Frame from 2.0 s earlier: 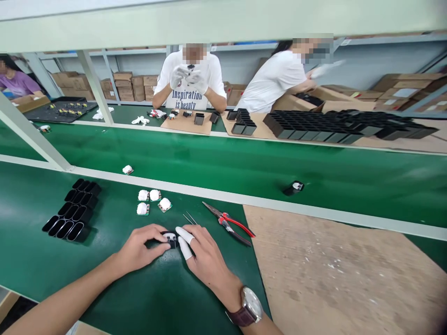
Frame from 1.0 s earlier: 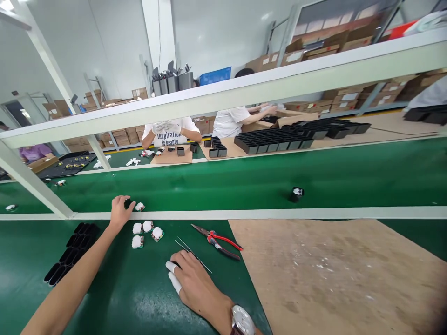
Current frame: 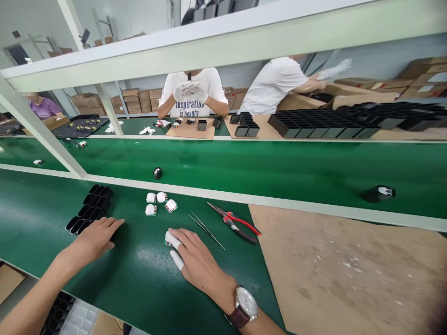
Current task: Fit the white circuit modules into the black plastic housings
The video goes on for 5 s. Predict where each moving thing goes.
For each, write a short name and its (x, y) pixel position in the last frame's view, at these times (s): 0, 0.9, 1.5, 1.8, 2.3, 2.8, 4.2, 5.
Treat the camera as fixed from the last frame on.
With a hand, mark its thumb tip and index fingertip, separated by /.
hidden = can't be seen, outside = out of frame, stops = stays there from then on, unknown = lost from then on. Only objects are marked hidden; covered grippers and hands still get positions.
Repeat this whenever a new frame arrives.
black plastic housing: hidden (166, 215) (157, 211) (156, 215) (160, 215) (162, 215) (152, 222) (152, 226)
white circuit module: (170, 239) (179, 234) (168, 222) (166, 223) (169, 223) (168, 222) (160, 223) (159, 225)
metal tweezers: (207, 231) (207, 231) (207, 231) (207, 231) (207, 231) (207, 231) (184, 236) (183, 235)
left hand: (115, 238)/(125, 221) (168, 236)/(168, 212) (169, 242)/(173, 219) (170, 245)/(174, 221) (171, 248)/(175, 223) stops
right hand: (176, 250)/(166, 238) (188, 243)/(178, 229) (186, 243)/(178, 228) (185, 244)/(176, 230) (184, 245)/(176, 231) (178, 250)/(177, 246) (195, 243)/(188, 251) (198, 245)/(189, 254)

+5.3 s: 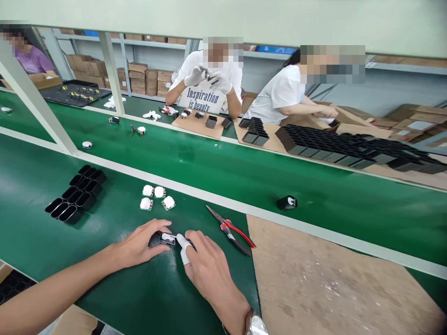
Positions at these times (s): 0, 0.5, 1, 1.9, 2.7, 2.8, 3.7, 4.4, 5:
black plastic housing: (162, 240) (183, 242) (193, 240) (198, 175) stops
white circuit module: (168, 238) (187, 240) (192, 212) (198, 172) stops
black plastic housing: hidden hidden hidden hidden hidden hidden (151, 225) (159, 229) (152, 235)
white circuit module: (87, 144) (87, 144) (87, 144) (87, 144) (200, 265) (195, 266) (197, 257) (202, 237) (208, 240)
metal tweezers: (184, 239) (194, 229) (205, 232) stops
left hand: (166, 246)/(172, 223) (161, 247)/(169, 247) (159, 217)/(156, 221) (145, 160)/(142, 153) (170, 237)/(182, 230) (166, 245)/(176, 230) (152, 231)/(145, 235) (161, 241)/(167, 213) (154, 255)/(165, 225)
right hand: (194, 247)/(183, 251) (201, 237)/(191, 227) (190, 240)/(182, 236) (204, 235)/(194, 228) (202, 236)/(190, 227) (195, 239)/(185, 232) (180, 244)/(174, 234) (185, 242)/(181, 231) (187, 243)/(186, 228)

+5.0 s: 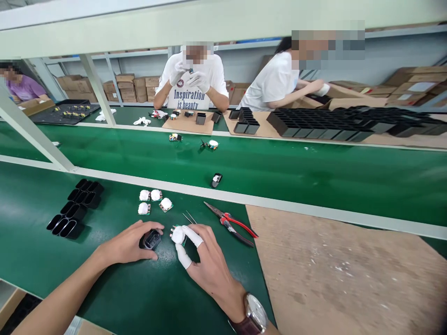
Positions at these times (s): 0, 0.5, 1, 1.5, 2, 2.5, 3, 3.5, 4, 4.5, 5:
black plastic housing: (152, 239) (158, 240) (158, 242) (159, 241) (160, 246) (158, 245) (157, 241) (156, 241) (161, 242) (168, 241) (164, 229)
white circuit module: (177, 234) (166, 243) (163, 242) (167, 242) (167, 245) (158, 242) (158, 236) (156, 237) (159, 240) (170, 239) hidden
metal tweezers: (197, 226) (197, 226) (197, 226) (197, 226) (197, 226) (197, 226) (182, 239) (181, 239) (189, 230) (190, 228) (196, 225)
left hand: (156, 259)/(163, 228) (164, 251)/(167, 227) (164, 250)/(169, 229) (165, 248)/(169, 230) (166, 252)/(172, 234) (167, 252)/(175, 232) (164, 247)/(169, 224) (165, 249)/(169, 226) (166, 251)/(170, 239) (162, 249)/(168, 250) (156, 219)/(155, 223)
right hand: (185, 243)/(180, 227) (177, 252)/(172, 238) (175, 251)/(170, 242) (176, 252)/(170, 241) (173, 254)/(169, 247) (170, 252)/(166, 241) (194, 243)/(182, 238) (191, 247)/(181, 250) (200, 236)/(190, 231) (196, 236)/(185, 228) (200, 239)/(186, 229)

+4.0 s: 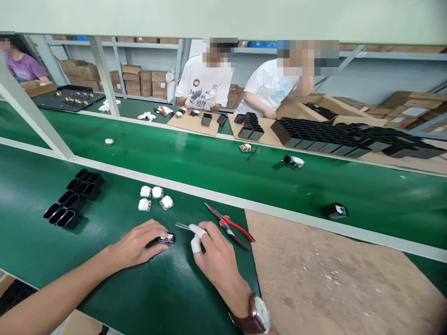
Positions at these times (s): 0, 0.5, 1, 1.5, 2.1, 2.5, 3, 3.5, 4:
black plastic housing: (165, 239) (171, 238) (176, 229) (174, 172) (248, 189) stops
white circuit module: (167, 238) (180, 238) hidden hidden (249, 187) stops
black plastic housing: hidden hidden hidden hidden hidden (82, 189) (123, 208) (149, 229) (155, 232)
white circuit module: (166, 202) (166, 202) (166, 202) (166, 202) (166, 202) (165, 201) (168, 220) (172, 231) (168, 238)
left hand: (165, 247)/(171, 236) (161, 245)/(168, 247) (158, 215)/(155, 219) (153, 171)/(149, 170) (108, 176)/(103, 171) (95, 194)/(91, 189) (126, 215)/(119, 222) (154, 249)/(156, 216) (157, 242)/(163, 215)
right hand: (200, 235)/(190, 230) (195, 235)/(185, 226) (199, 238)/(186, 227) (203, 231)/(193, 224) (195, 230)/(188, 220) (177, 217)/(169, 207) (177, 226)/(168, 220) (179, 238)/(173, 227) (177, 245)/(171, 238)

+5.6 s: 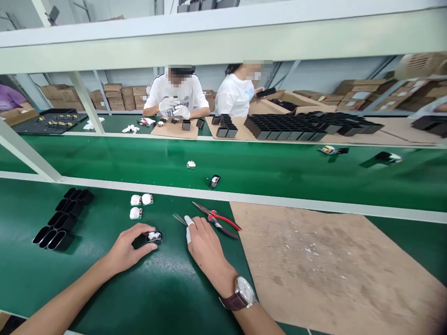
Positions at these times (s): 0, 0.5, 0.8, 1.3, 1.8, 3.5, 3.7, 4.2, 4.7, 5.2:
black plastic housing: (154, 238) (145, 237) (144, 238) (146, 240) (148, 239) hidden (151, 235) (145, 236) (151, 234) (148, 227)
white circuit module: (154, 235) (151, 235) (150, 236) (152, 237) (154, 236) hidden (150, 226) (138, 230) (149, 231) (145, 210)
white circuit module: (191, 165) (191, 165) (191, 165) (191, 165) (191, 165) (214, 170) (166, 198) (158, 211) stops
metal tweezers: (186, 223) (172, 236) (171, 237) (172, 236) (173, 235) (184, 228) stops
left hand: (155, 244)/(155, 227) (153, 245)/(158, 230) (154, 246)/(157, 228) (155, 248)/(157, 236) (155, 245)/(150, 233) unknown
right hand: (194, 229)/(185, 223) (183, 242)/(173, 243) (182, 242)/(173, 249) (183, 241)/(176, 249) (183, 240)/(174, 244) (212, 171)/(212, 168) (174, 201)/(167, 195) (176, 221)/(168, 211) (177, 232)/(169, 222) (177, 232)/(171, 226)

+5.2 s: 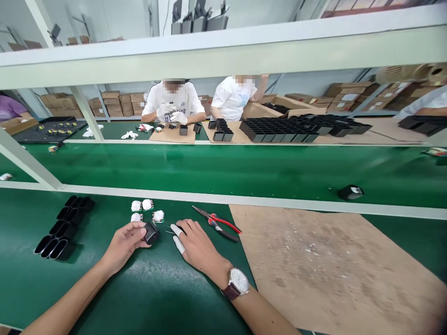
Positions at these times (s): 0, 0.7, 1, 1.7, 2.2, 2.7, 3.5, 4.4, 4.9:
black plastic housing: (150, 234) (139, 178) (139, 182) stops
white circuit module: (145, 215) (140, 189) (138, 180) stops
black plastic housing: hidden hidden hidden (53, 254) (139, 243) (150, 242) (151, 252) (153, 253) (154, 254)
white circuit module: (159, 216) (159, 216) (159, 216) (157, 217) (166, 244) (169, 242) (165, 248) (161, 252) (160, 252)
left hand: (147, 230)/(149, 229) (134, 177)/(130, 177) (125, 176)/(120, 171) (73, 254)/(64, 254) (152, 256)/(138, 253) (154, 256)/(154, 225) (159, 266)/(158, 241) (161, 261)/(162, 239) (162, 265)/(164, 241)
right hand: (179, 238)/(172, 231) (191, 236)/(183, 235) (193, 233)/(184, 231) (162, 224)/(157, 215) (176, 248)/(164, 240) (178, 247)/(169, 236) (174, 253)/(167, 238) (170, 259)/(161, 246) (167, 261)/(162, 249)

